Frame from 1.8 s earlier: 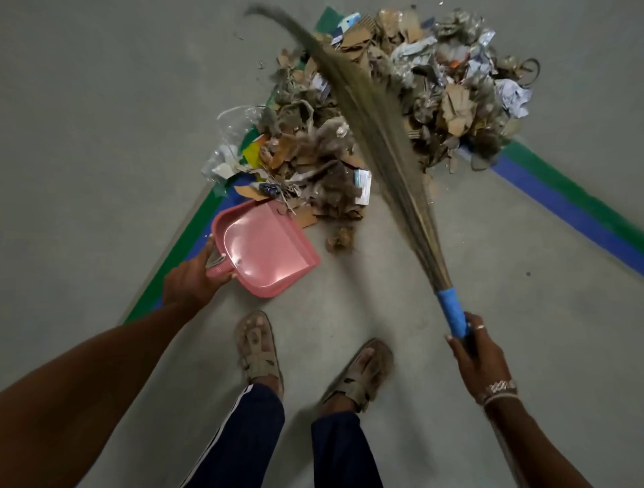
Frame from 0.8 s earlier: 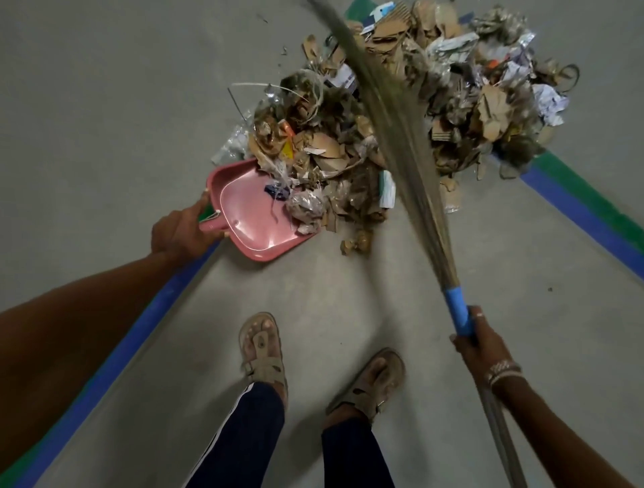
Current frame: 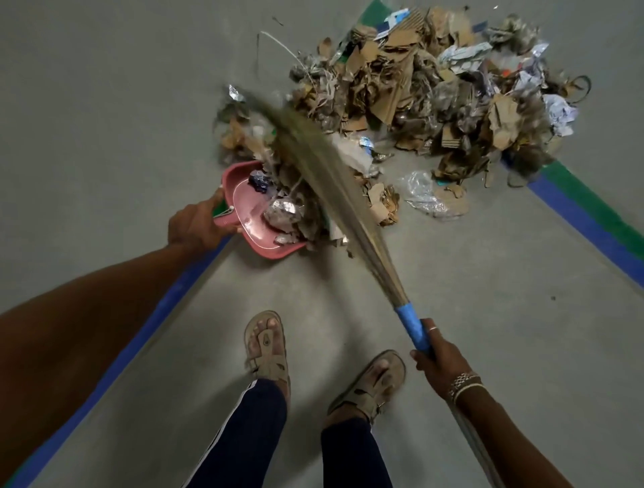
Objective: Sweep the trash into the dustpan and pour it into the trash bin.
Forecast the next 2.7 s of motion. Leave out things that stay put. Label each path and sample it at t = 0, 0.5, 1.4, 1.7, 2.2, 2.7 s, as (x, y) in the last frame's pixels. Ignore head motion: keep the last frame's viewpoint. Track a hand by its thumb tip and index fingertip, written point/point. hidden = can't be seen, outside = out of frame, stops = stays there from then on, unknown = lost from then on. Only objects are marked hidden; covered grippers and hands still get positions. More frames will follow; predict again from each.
pink plastic dustpan: (264, 211) (269, 214) (268, 263) (222, 410) outside hidden
grass broom with blue and metal handle: (392, 287) (398, 285) (453, 356) outside outside hidden
pile of cardboard and paper scraps: (423, 106) (422, 111) (389, 95) stops
left hand: (246, 224)/(224, 196) (254, 228)/(235, 198) (254, 294)/(200, 249) (209, 483)/(139, 425) outside unknown
right hand: (413, 354)/(417, 323) (431, 343)/(434, 309) (497, 428)/(500, 399) outside unknown

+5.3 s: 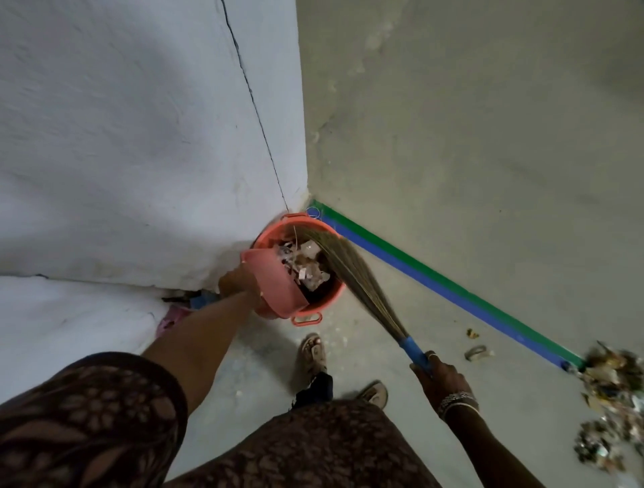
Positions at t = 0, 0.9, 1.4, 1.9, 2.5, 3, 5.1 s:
pink plastic dustpan: (274, 282) (294, 298) (388, 368) (439, 366) (459, 339) (481, 362) (367, 281)
grass broom with blue and metal handle: (399, 332) (419, 373) (492, 467) (521, 478) (503, 413) (563, 466) (405, 282)
flattened cardboard tape ring: (477, 352) (477, 352) (477, 352) (477, 352) (477, 352) (487, 366) (530, 346)
left hand: (248, 276)/(247, 283) (274, 311)/(252, 283) (368, 380)/(356, 348) (411, 370)/(402, 341) (442, 340)/(430, 315) (466, 368)/(456, 342) (360, 304)/(334, 283)
right hand: (413, 367)/(425, 360) (434, 412)/(446, 405) outside outside (510, 450)/(499, 458) (546, 487)/outside (413, 300)/(411, 302)

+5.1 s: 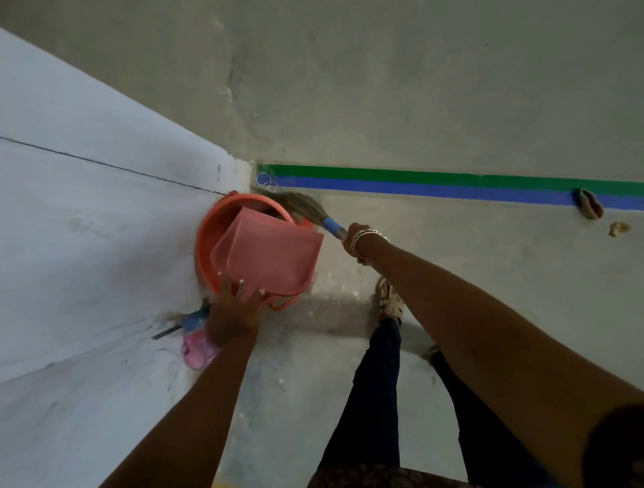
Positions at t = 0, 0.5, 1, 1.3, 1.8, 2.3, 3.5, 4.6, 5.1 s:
pink plastic dustpan: (268, 253) (295, 242) (290, 241) (278, 242) (337, 215) (390, 203) (504, 294) (597, 347) (613, 332)
grass broom with blue and metal handle: (331, 224) (430, 237) (329, 203) (332, 210) (514, 226) (532, 198) (608, 401) outside outside
loop of white string: (265, 180) (347, 149) (347, 143) (347, 143) (539, 77) outside outside outside outside
left hand: (263, 285)/(228, 275) (290, 275)/(254, 259) (291, 275)/(265, 264) (270, 271)/(250, 265) (323, 250)/(297, 224) (368, 230)/(352, 203) (479, 294)/(478, 253) (572, 353)/(561, 314) (585, 340)/(577, 292)
right hand: (349, 242)/(352, 243) (439, 267)/(436, 279) (344, 234)/(346, 236) (338, 228)/(344, 234) (490, 251)/(486, 256) (504, 233)/(502, 235) (612, 458)/(606, 446) outside outside

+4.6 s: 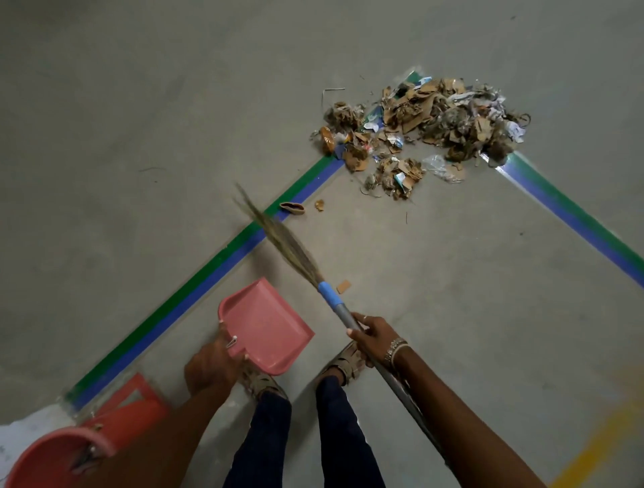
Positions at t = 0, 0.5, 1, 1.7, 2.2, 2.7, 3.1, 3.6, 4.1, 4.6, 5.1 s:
pink plastic dustpan: (265, 326) (261, 311) (282, 333) (275, 295) (276, 254) (316, 202) (353, 192) (415, 209) (414, 194) (376, 216) (377, 187)
grass broom with blue and metal handle: (329, 294) (392, 259) (380, 364) (416, 266) (336, 245) (448, 161) (473, 201) (529, 195) (567, 168) (498, 184) (477, 214)
pile of cardboard and paper scraps: (428, 126) (422, 125) (415, 124) (436, 117) (425, 93) (433, 64) (455, 61) (485, 67) (487, 71) (440, 118) (439, 110)
flattened cardboard tape ring: (292, 208) (292, 208) (292, 208) (292, 208) (292, 208) (370, 132) (375, 132) stops
left hand: (246, 349)/(224, 332) (243, 335)/(217, 313) (257, 348)/(240, 322) (260, 317)/(234, 294) (265, 275)/(242, 267) (299, 213)/(281, 207) (339, 201)/(320, 191) (403, 224)/(378, 213) (406, 200)/(382, 187) (369, 227)/(352, 214) (369, 199)/(350, 188)
right hand: (350, 331)/(350, 314) (389, 296)/(393, 293) (401, 407)/(401, 391) (411, 320)/(426, 300) (351, 280)/(357, 268) (444, 196)/(456, 190) (503, 241)/(498, 224) (554, 231)/(547, 219) (586, 206)/(593, 205) (501, 209)/(509, 202) (489, 242)/(490, 232)

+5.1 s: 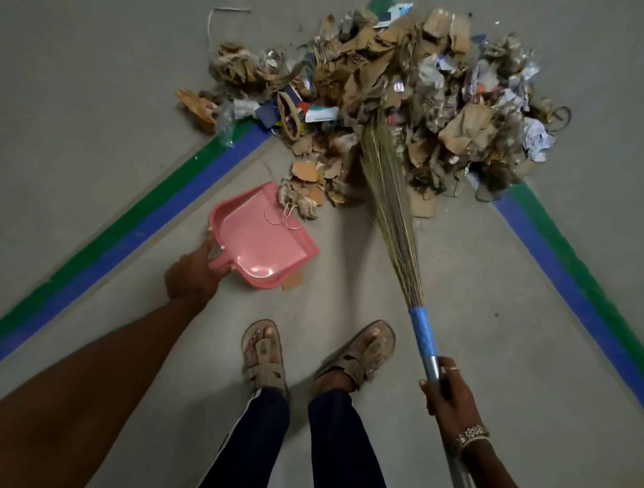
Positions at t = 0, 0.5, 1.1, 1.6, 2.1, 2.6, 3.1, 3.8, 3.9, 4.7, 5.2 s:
pink plastic dustpan: (262, 235) (273, 209) (271, 209) (277, 206) (279, 209) (286, 206) (283, 215) (66, 346) outside hidden hidden
grass broom with blue and metal handle: (420, 317) (446, 238) (401, 326) (460, 225) (396, 308) (440, 253) (386, 324) outside outside hidden hidden
pile of cardboard and paper scraps: (382, 106) (382, 103) (381, 107) (375, 108) (375, 108) (376, 111) (384, 119) (377, 114) stops
flattened cardboard tape ring: (289, 115) (289, 115) (228, 141) (230, 146) (230, 146) (230, 146) hidden hidden hidden hidden hidden
loop of white string: (284, 211) (291, 194) hidden hidden hidden hidden hidden hidden hidden hidden hidden
crumpled white paper scrap: hidden hidden (376, 67) (376, 67) (376, 67) (360, 99) (273, 139) hidden hidden hidden (134, 428)
left hand: (236, 264)/(208, 235) (245, 226)/(222, 200) (250, 224)/(225, 194) (245, 224)/(224, 198) (258, 226)/(239, 209) (259, 226)/(241, 206) (265, 232)/(244, 219) (3, 435)/outside outside unknown
right hand: (424, 385)/(429, 367) (448, 294)/(454, 278) (437, 406)/(441, 369) (489, 292)/(488, 267) (423, 382)/(416, 359) (465, 316)/(465, 297) (421, 391)/(412, 365) outside outside unknown

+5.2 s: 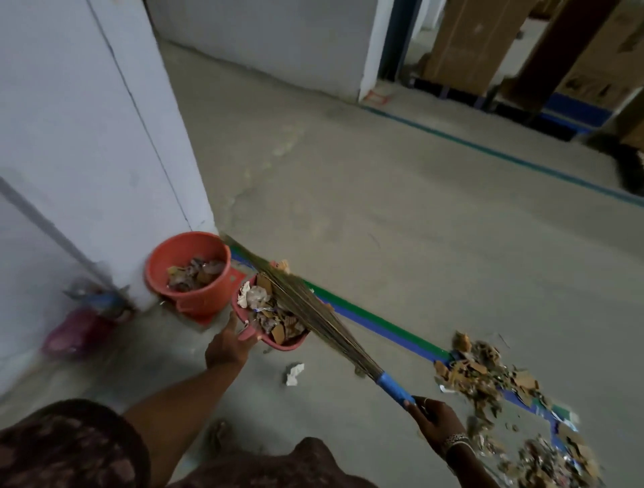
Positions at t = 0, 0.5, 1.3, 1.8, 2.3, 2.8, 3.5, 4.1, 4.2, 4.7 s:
pink plastic dustpan: (272, 314) (163, 280) (143, 234) (119, 222) (122, 224) (118, 227) (142, 265) (198, 329) (205, 337) (228, 343)
grass broom with blue and metal handle: (382, 378) (267, 321) (215, 277) (206, 268) (166, 288) (158, 297) (190, 342) (248, 387) (271, 395) (260, 415)
left hand: (260, 335)/(235, 313) (150, 298)/(130, 280) (115, 235)/(112, 236) (103, 215)/(101, 219) (109, 218)/(111, 222) (101, 223)/(102, 219) (111, 270)/(120, 252) (174, 331)/(177, 318) (179, 335)/(184, 321) (205, 344)/(211, 326)
right hand: (408, 402)/(410, 416) (287, 343)/(289, 350) (223, 294)/(228, 294) (209, 285)/(217, 284) (163, 307)/(179, 302) (150, 321)/(168, 314) (165, 368)/(182, 373) (232, 402)/(234, 406) (255, 409)/(259, 412) (247, 446)/(259, 440)

